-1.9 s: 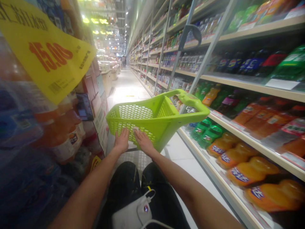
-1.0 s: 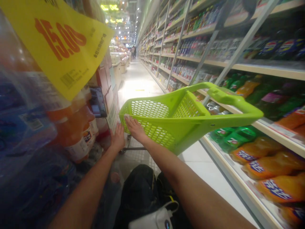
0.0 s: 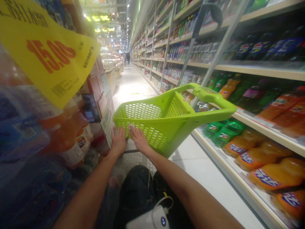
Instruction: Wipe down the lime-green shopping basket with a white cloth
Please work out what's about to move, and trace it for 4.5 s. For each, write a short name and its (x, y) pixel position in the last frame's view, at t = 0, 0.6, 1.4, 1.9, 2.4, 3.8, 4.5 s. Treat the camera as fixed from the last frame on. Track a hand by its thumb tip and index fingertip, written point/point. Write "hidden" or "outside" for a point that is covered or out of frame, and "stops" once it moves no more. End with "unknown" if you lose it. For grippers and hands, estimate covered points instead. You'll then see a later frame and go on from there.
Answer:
small white cloth: (132, 127) (132, 119) (145, 125) (154, 122) (164, 126) (214, 112) (196, 112)
left hand: (124, 140)/(124, 129) (127, 139)/(128, 126) (139, 140)/(141, 127) (142, 140)/(145, 127) (150, 143)/(154, 130) (175, 138)/(182, 121) (169, 137)/(165, 118)
right hand: (133, 137)/(129, 132) (137, 127)/(130, 121) (150, 134)/(143, 127) (158, 133)/(152, 126) (168, 138)/(162, 130) (211, 124)/(210, 112) (200, 125)/(194, 113)

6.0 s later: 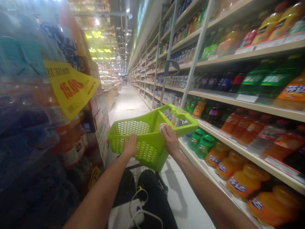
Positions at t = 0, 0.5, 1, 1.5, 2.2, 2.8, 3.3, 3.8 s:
lime-green shopping cart: (148, 135) (148, 135) (152, 135) (154, 136) (155, 134) (155, 131) stops
small white cloth: (163, 127) (154, 130) (157, 130) (149, 132) (140, 134) (133, 136) (130, 135) (121, 135)
left hand: (137, 150)/(136, 135) (133, 148)/(131, 135) (136, 149)/(133, 135) (130, 149)/(128, 137) (138, 139)/(138, 131) (130, 136)/(132, 133) (128, 137)/(131, 134) (122, 137)/(121, 132)
right hand: (166, 136)/(160, 129) (156, 138)/(150, 132) (158, 137)/(153, 131) (150, 139)/(145, 133) (140, 142)/(139, 132) (145, 144)/(144, 133) stops

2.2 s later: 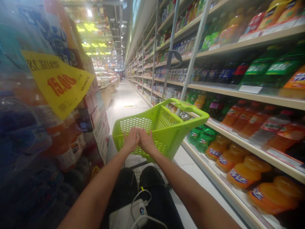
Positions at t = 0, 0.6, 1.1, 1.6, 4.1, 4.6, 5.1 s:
lime-green shopping cart: (155, 130) (155, 128) (154, 128) (153, 129) (154, 130) (155, 130) (149, 132)
small white cloth: (140, 132) (132, 134) (129, 133) (120, 133) (133, 135) (132, 136) (119, 135)
left hand: (138, 136)/(137, 129) (129, 134)/(131, 130) (127, 135)/(130, 132) (121, 136)/(120, 130) (130, 138)/(132, 133) (128, 139)/(131, 134) (114, 138)/(117, 135)
right hand: (140, 140)/(138, 129) (146, 141)/(144, 130) stops

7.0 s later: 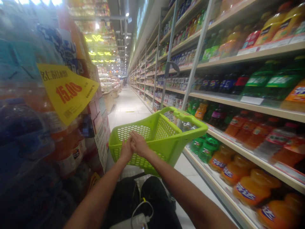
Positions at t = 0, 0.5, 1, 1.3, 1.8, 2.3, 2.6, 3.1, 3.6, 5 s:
small white cloth: (130, 139) (128, 144) (127, 143) (120, 148) hidden hidden hidden hidden (156, 140) (192, 129)
left hand: (131, 145)/(133, 139) (126, 146)/(128, 142) (119, 147)/(120, 145) (119, 148)/(119, 149) (121, 147)/(121, 147) (123, 153)/(124, 143) (132, 155)/(133, 143) stops
right hand: (132, 144)/(129, 134) (131, 146)/(129, 144) (128, 144)/(128, 140) (123, 153)/(119, 147) (136, 149)/(133, 143) (152, 145)/(148, 140) (148, 149)/(143, 143) (143, 145)/(141, 140) (157, 142)/(154, 138) (192, 132)/(189, 128)

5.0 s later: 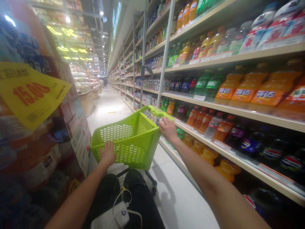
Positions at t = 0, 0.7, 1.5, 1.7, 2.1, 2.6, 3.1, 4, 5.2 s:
small white cloth: (160, 123) (145, 130) (142, 129) (128, 136) (130, 134) (124, 137) (119, 139) (115, 141) (105, 147)
left hand: (114, 154)/(113, 142) (117, 155)/(114, 142) (112, 154)/(109, 143) (112, 155)/(109, 144) (112, 156)/(109, 144) (115, 140)/(115, 134) (119, 140)/(119, 137) (115, 142)/(116, 138) (104, 145)/(105, 144)
right hand: (160, 126)/(158, 122) (147, 133)/(144, 130) (141, 133)/(139, 130) (128, 139)/(127, 136) (129, 136)/(127, 134) (118, 145)/(116, 133) (127, 143)/(124, 136) (129, 146)/(126, 137) (135, 146)/(132, 136)

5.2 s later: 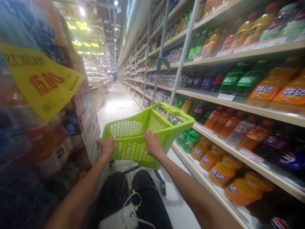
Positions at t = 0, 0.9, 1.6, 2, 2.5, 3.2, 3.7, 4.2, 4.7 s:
lime-green shopping cart: (143, 135) (134, 129) (132, 130) (132, 131) (129, 130) (124, 128) (123, 127) (122, 128) (120, 129)
small white cloth: (114, 143) (126, 146) (125, 150) (134, 153) (134, 150) (117, 143) (125, 143) (128, 143) (113, 141)
left hand: (114, 141)/(115, 140) (123, 142)/(125, 141) (125, 144)/(126, 145) (134, 151)/(136, 148) (134, 148)/(135, 145) (115, 144)/(117, 140) (124, 143)/(126, 140) (126, 144)/(128, 141) (114, 144)/(116, 141)
right hand: (147, 145)/(144, 134) (135, 145)/(134, 138) (138, 146)/(137, 140) (142, 148)/(140, 141) (140, 149)/(139, 143) (134, 145)/(132, 142) (130, 149)/(131, 137) (135, 150)/(132, 139) (127, 152)/(122, 141)

